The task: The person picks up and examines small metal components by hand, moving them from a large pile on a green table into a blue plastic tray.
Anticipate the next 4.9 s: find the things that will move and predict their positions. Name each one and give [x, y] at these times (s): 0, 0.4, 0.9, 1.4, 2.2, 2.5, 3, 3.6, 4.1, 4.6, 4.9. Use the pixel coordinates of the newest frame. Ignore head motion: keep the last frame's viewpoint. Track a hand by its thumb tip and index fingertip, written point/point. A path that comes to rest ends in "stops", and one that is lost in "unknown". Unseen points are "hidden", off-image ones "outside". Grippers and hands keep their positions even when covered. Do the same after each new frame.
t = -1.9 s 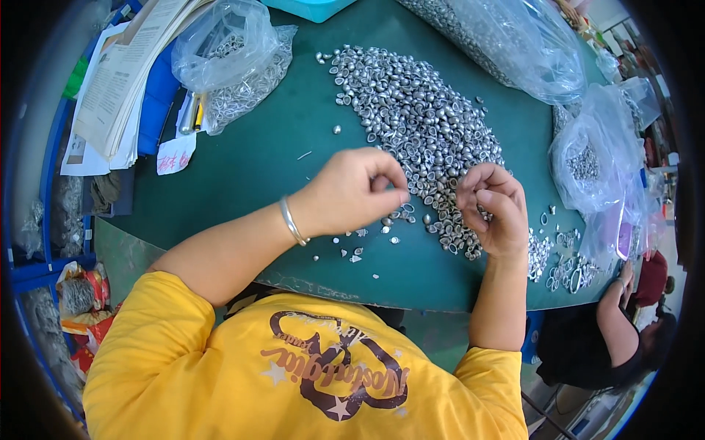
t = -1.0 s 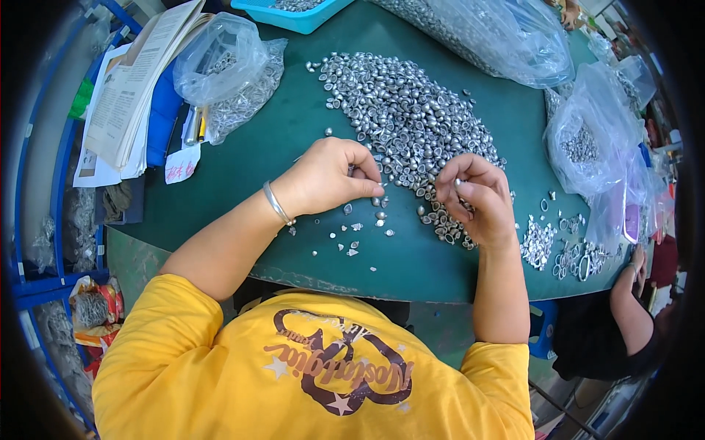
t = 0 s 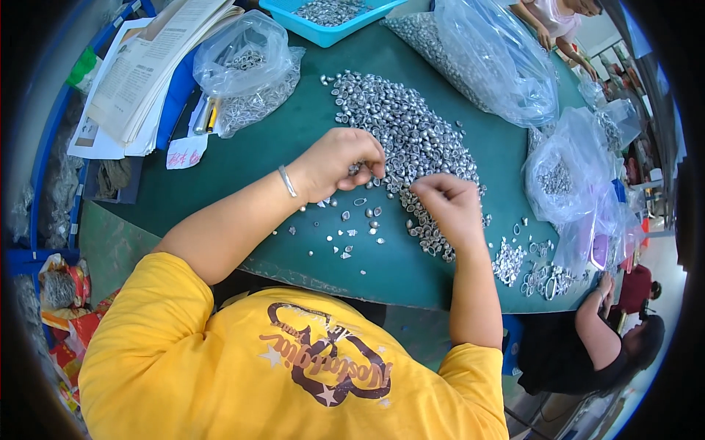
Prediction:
handful of silver metal caps: hidden hidden hidden hidden hidden hidden [418, 184] [442, 189] [462, 193] [456, 200] hidden
handful of silver metal caps: [356, 168] hidden hidden hidden hidden [366, 158] [374, 169] hidden hidden hidden hidden
left hand: [383, 157]/[390, 162] [388, 185]/[387, 180] [390, 184]/[391, 177] [387, 179]/[385, 174] [391, 183]/[390, 175] [388, 171]/[389, 171] [400, 181]/[396, 178] [399, 188]/[398, 185] [407, 200]/[407, 194] [394, 196]/[397, 194] [393, 202]/[394, 199]
right hand: [419, 187]/[416, 186] [436, 179]/[432, 182] [410, 181]/[408, 180] [403, 200]/[406, 196] [408, 196]/[408, 193] [417, 186]/[418, 183] [426, 183]/[421, 184] [412, 199]/[412, 194] [460, 170]/[455, 174] [458, 182]/[445, 177] [413, 201]/[413, 195]

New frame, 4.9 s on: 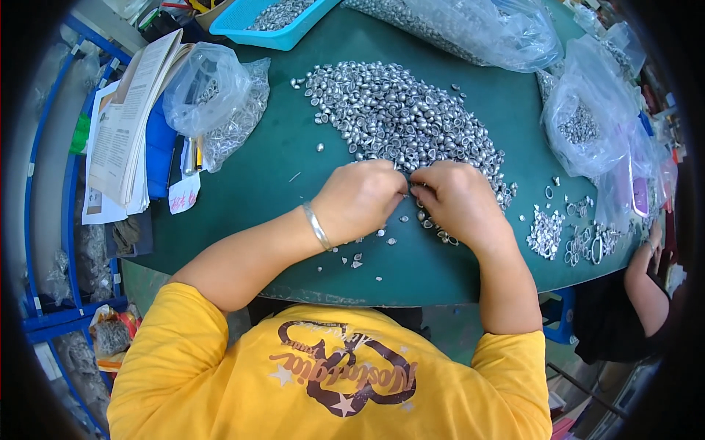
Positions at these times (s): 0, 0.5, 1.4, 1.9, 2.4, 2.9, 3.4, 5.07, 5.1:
left hand: [399, 195]/[400, 191] [379, 198]/[378, 193] [370, 217]/[373, 212] [358, 175]/[360, 166] [353, 175]/[354, 170] [364, 190]/[366, 188] [347, 148]/[353, 149] [363, 193]/[364, 188] [364, 195]/[366, 190]
right hand: [421, 188]/[420, 182] [403, 218]/[406, 208] [478, 120]/[458, 136] [413, 176]/[406, 161] [400, 184]/[389, 174] [382, 179]/[379, 175] [378, 176]/[377, 168] [406, 160]/[408, 156] [407, 160]/[409, 157]

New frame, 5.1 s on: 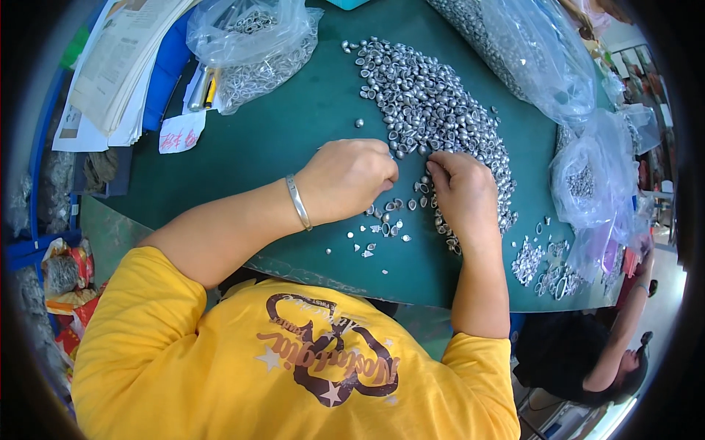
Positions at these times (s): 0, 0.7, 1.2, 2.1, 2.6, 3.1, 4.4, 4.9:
handful of silver metal caps: hidden hidden hidden hidden hidden [435, 202] [480, 197] hidden
left hand: [387, 184]/[390, 179] [392, 211]/[394, 202] [384, 122]/[397, 119] [347, 113]/[359, 103] [306, 151]/[313, 146] [410, 180]/[411, 175] [405, 194]/[406, 190] [405, 186]/[407, 178]
right hand: [436, 162]/[436, 160] [424, 190]/[421, 180] [459, 146]/[444, 153] [616, 192]/[597, 184] [487, 200]/[486, 191] [438, 205]/[436, 201] [484, 191]/[482, 188] [459, 170]/[454, 170]

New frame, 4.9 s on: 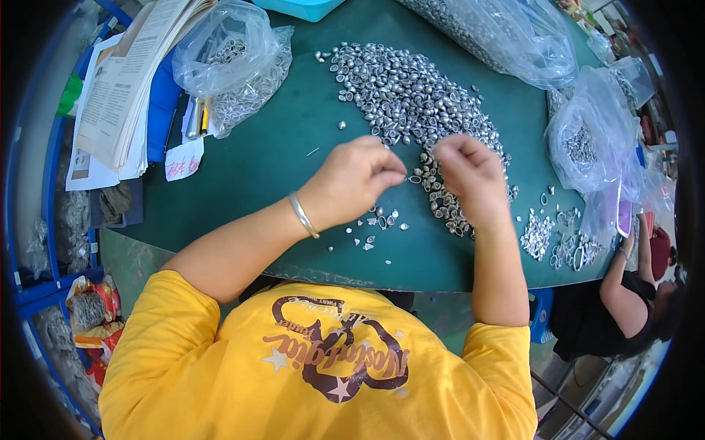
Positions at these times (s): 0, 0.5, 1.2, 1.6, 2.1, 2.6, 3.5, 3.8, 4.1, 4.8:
handful of silver metal caps: hidden hidden [349, 175] [308, 126] [302, 134] [301, 170] [340, 125] [352, 125] [338, 124] hidden
handful of silver metal caps: hidden hidden [435, 170] [439, 164] [444, 157] [449, 151] [415, 140] [405, 137] [419, 142] [455, 156]
left hand: [396, 177]/[397, 169] [353, 182]/[356, 172] [346, 163]/[358, 166] [336, 130]/[334, 120] [315, 108]/[320, 116] [330, 179]/[331, 177] [352, 108]/[361, 107] [358, 118]/[370, 111] [348, 114]/[354, 102] [364, 208]/[368, 196]
right hand: [445, 153]/[441, 153] [379, 189]/[377, 182] [436, 153]/[419, 163] [382, 171]/[380, 160] [384, 146]/[390, 140] [445, 131]/[439, 127] [397, 136]/[399, 131] [409, 136]/[408, 134] [397, 141]/[398, 136] [445, 134]/[439, 127]

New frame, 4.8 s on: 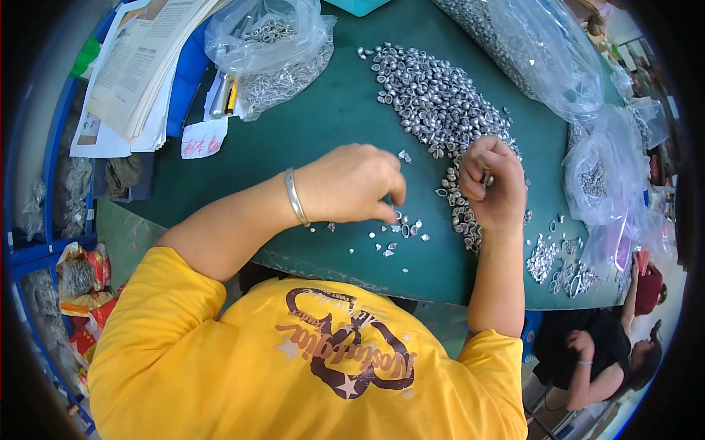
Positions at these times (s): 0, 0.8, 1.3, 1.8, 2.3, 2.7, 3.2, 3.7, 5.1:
handful of silver metal caps: hidden hidden [386, 169] [412, 179] [435, 187] [431, 192] [420, 150] [422, 175] [412, 186]
handful of silver metal caps: [486, 177] [514, 202] hidden hidden hidden [505, 247] hidden hidden [488, 199]
left hand: [390, 214]/[396, 202] [398, 223]/[398, 212] [401, 156]/[403, 156] [442, 186]/[443, 179] [450, 166]/[457, 171] [443, 166]/[453, 177] [444, 166]/[442, 161] [432, 195]/[431, 184] [420, 174]/[431, 176]
right hand: [480, 154]/[475, 146] [513, 174]/[499, 172] [449, 229]/[444, 227] [457, 219]/[459, 214] [455, 227]/[460, 221] [510, 231]/[506, 224] [456, 214]/[460, 211] [458, 209]/[461, 203] [481, 193]/[476, 191]

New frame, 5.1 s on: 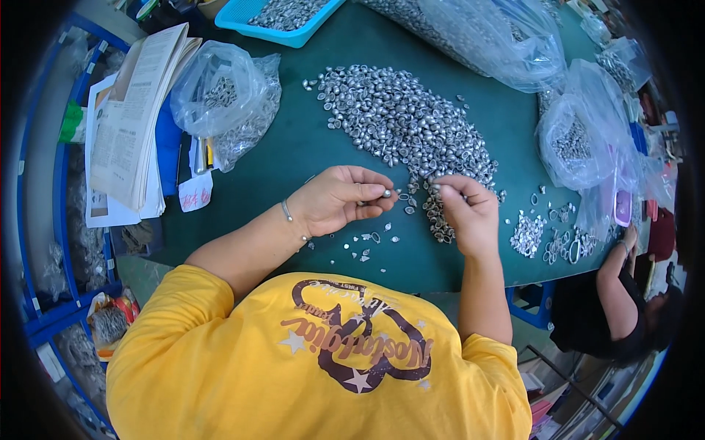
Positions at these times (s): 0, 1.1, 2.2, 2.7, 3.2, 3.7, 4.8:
handful of silver metal caps: [372, 198] [375, 187] hidden hidden hidden hidden [371, 155]
handful of silver metal caps: [449, 192] [442, 219] [432, 137] hidden hidden hidden [433, 166]
left hand: [377, 186]/[388, 185] [393, 194]/[400, 190] [390, 151]/[392, 147] [381, 117]/[384, 113] [370, 157]/[374, 149] [397, 127]/[393, 127] [382, 150]/[389, 139]
right hand: [441, 189]/[437, 187] [431, 218]/[425, 217] [437, 135]/[433, 133] [438, 119]/[439, 112] [436, 131]/[437, 128] [435, 136]/[429, 130] [433, 148]/[424, 134]

